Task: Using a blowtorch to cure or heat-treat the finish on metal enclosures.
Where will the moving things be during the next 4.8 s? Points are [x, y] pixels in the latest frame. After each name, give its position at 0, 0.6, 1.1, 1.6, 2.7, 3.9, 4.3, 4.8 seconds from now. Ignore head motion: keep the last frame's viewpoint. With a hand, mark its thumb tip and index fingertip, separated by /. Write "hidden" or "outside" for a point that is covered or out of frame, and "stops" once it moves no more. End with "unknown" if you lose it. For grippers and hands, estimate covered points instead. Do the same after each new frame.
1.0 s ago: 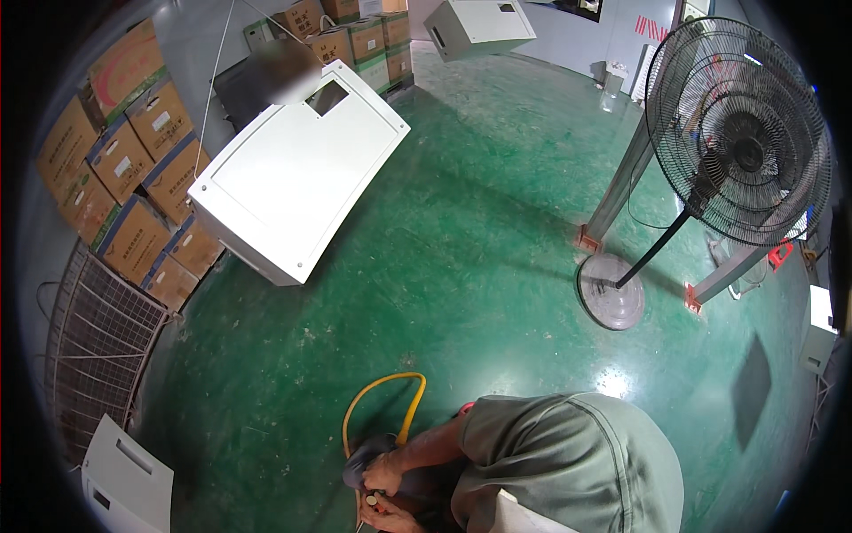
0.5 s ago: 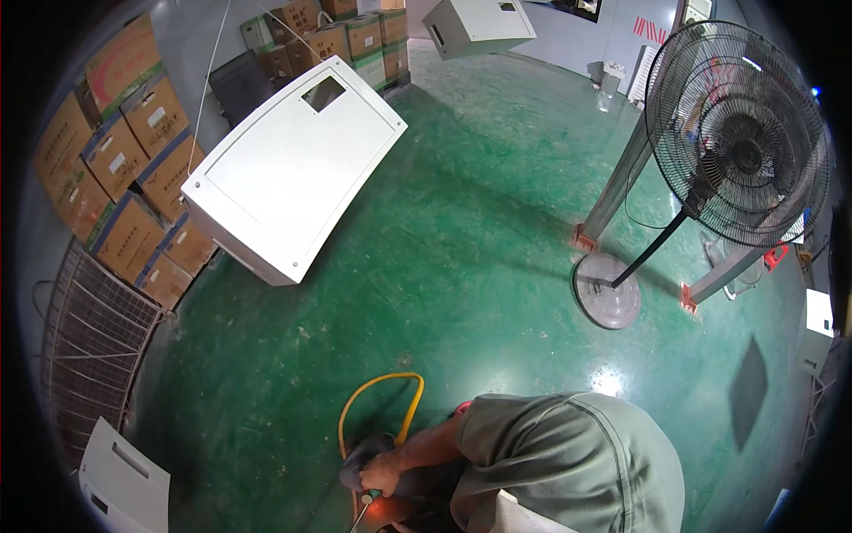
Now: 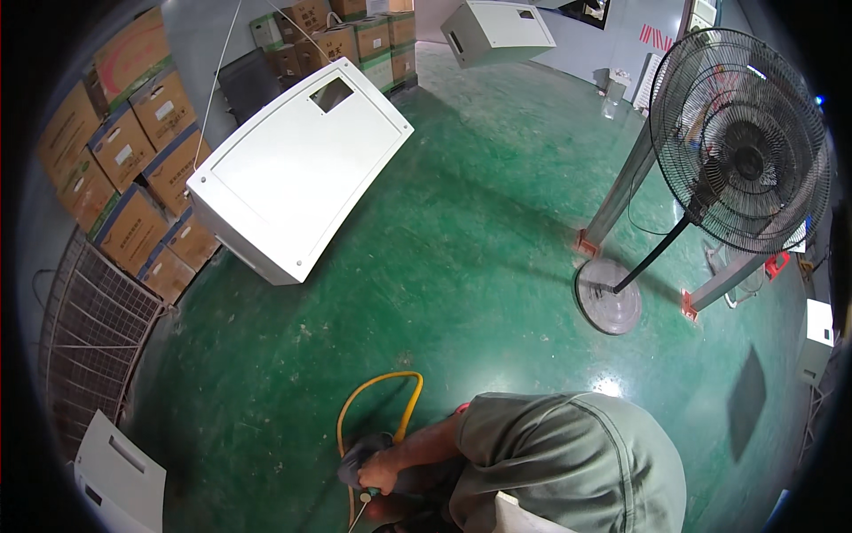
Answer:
left hand: [395, 524]/[388, 530] [391, 526]/[389, 531] [399, 530]/[396, 532] [393, 532]/outside outside outside stops

